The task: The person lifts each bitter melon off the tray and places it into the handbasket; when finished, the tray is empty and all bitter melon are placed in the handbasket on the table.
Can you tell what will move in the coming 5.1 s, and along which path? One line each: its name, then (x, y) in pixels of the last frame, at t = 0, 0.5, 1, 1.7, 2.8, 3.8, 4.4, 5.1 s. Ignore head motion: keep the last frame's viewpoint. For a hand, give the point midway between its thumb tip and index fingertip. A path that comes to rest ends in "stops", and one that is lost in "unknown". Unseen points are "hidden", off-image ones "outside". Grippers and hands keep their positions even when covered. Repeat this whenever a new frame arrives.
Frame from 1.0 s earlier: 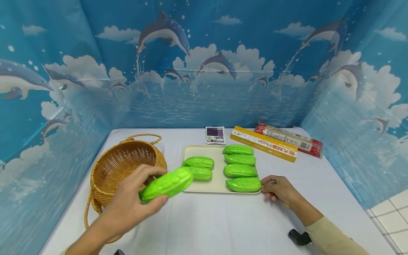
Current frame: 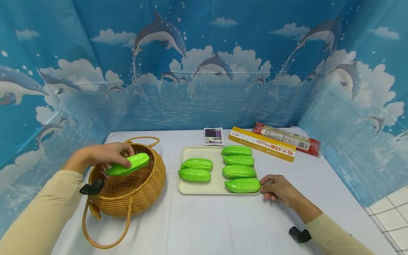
green bitter melon: (129, 165) (138, 174) (139, 184) stops
left hand: (140, 162) (148, 173) (150, 181) (153, 184) (148, 163) (201, 171) (202, 172) (206, 176)

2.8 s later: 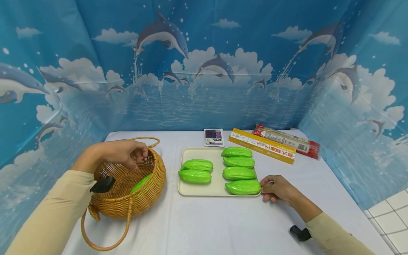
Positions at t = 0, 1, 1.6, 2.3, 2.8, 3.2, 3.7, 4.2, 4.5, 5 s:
green bitter melon: (195, 176) (195, 176) (197, 177) (198, 179) (204, 180) (205, 192) (174, 173) (140, 147) (130, 141) (126, 150)
left hand: (149, 164) (201, 172) (202, 173) (206, 178) (211, 179) (212, 193) (182, 172) (146, 141) (139, 135) (136, 140)

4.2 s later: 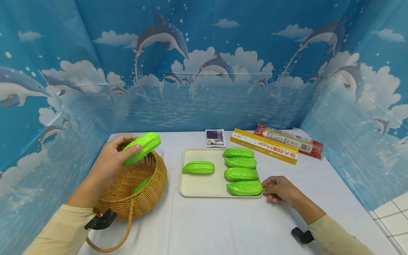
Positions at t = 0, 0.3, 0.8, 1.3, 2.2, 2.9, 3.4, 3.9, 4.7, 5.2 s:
green bitter melon: (140, 148) (131, 142) (127, 151) (132, 164) (137, 180) stops
left hand: (147, 142) (139, 136) (137, 141) (143, 155) (147, 172) (148, 174) (144, 162) (182, 148) (205, 155) (204, 161)

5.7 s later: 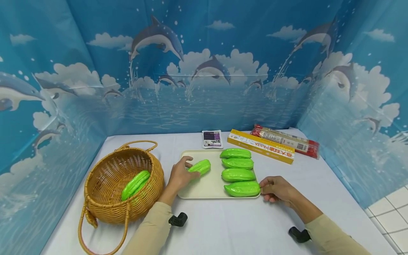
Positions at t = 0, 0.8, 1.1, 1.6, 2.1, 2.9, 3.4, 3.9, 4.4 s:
green bitter melon: (199, 169) (204, 161) (200, 160) (152, 153) (120, 144) (128, 158) (127, 162) (128, 171) (129, 174)
left hand: (203, 166) (210, 161) (206, 159) (159, 147) (126, 139) (134, 150) (131, 155) (137, 163) (138, 167)

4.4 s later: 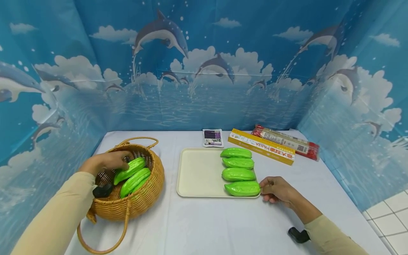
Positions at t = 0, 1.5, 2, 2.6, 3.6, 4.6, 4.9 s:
green bitter melon: (242, 188) (242, 188) (242, 188) (243, 189) (245, 188) (203, 170) (160, 156)
left hand: (138, 164) (207, 181) (233, 184) (242, 186) (246, 192) (205, 173) (165, 158)

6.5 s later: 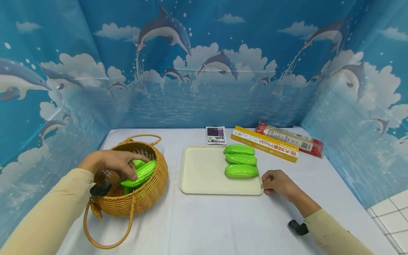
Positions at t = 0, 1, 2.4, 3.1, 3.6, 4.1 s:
left hand: (151, 169) (153, 174) (238, 169) (243, 169) (245, 171) (246, 172)

